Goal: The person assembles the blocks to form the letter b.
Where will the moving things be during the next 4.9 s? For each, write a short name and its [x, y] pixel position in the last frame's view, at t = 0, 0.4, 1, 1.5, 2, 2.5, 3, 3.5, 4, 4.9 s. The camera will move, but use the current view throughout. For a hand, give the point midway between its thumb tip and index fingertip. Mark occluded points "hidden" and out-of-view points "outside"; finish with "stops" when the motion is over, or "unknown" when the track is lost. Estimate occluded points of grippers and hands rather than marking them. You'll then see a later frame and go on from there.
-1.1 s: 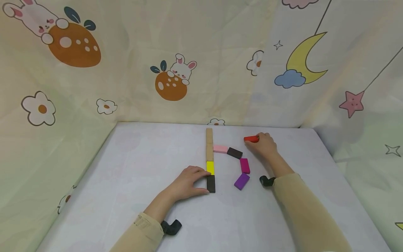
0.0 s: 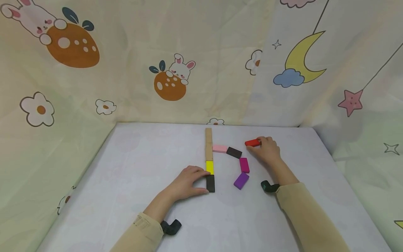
red block: [253, 143] [255, 142] [258, 153] [260, 157] [259, 158] [259, 158] [260, 158] [252, 168] [228, 184] [223, 188]
right hand: [256, 144] [258, 143] [261, 155] [263, 159] [266, 157] [268, 158] [269, 159] [260, 170] [237, 187] [230, 190]

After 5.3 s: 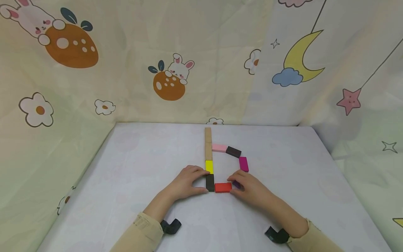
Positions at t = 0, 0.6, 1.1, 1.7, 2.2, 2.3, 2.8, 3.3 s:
right hand: [230, 189] [231, 186] [243, 174] [247, 171] [246, 170] [247, 168] [247, 158] [245, 157]

